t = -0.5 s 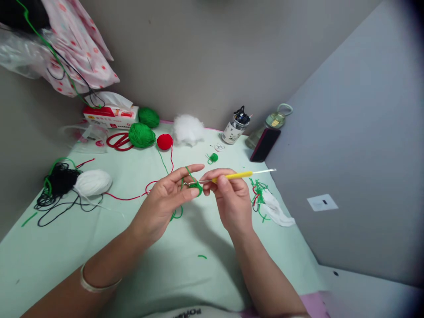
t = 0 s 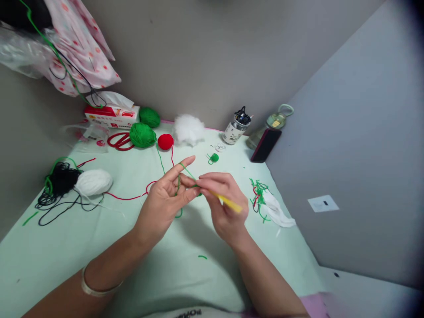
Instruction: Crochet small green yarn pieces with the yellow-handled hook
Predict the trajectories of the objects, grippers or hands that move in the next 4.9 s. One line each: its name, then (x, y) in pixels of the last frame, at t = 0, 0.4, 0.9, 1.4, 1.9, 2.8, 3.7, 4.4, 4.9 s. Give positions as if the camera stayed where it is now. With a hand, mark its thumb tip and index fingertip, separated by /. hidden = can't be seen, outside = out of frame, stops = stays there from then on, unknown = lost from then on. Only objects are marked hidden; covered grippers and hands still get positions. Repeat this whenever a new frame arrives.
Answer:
yellow-handled crochet hook: (229, 203) (249, 180) (249, 181) (244, 213) (243, 190) (232, 205) (246, 174) (235, 218) (242, 183)
left hand: (203, 187)/(195, 157) (196, 178)/(196, 164) (200, 181)/(200, 181) (201, 182)/(197, 180) (205, 187)/(202, 165) (201, 183)/(204, 170) (199, 186)/(202, 168) (202, 186)/(199, 165) (201, 183)/(202, 166)
right hand: (204, 189)/(194, 184) (231, 175)/(221, 178) (226, 177)/(217, 179) (215, 193)/(205, 189) (213, 187)/(203, 185) (211, 188)/(201, 184) (227, 175)/(217, 180) (207, 196)/(196, 192) (220, 178)/(208, 179)

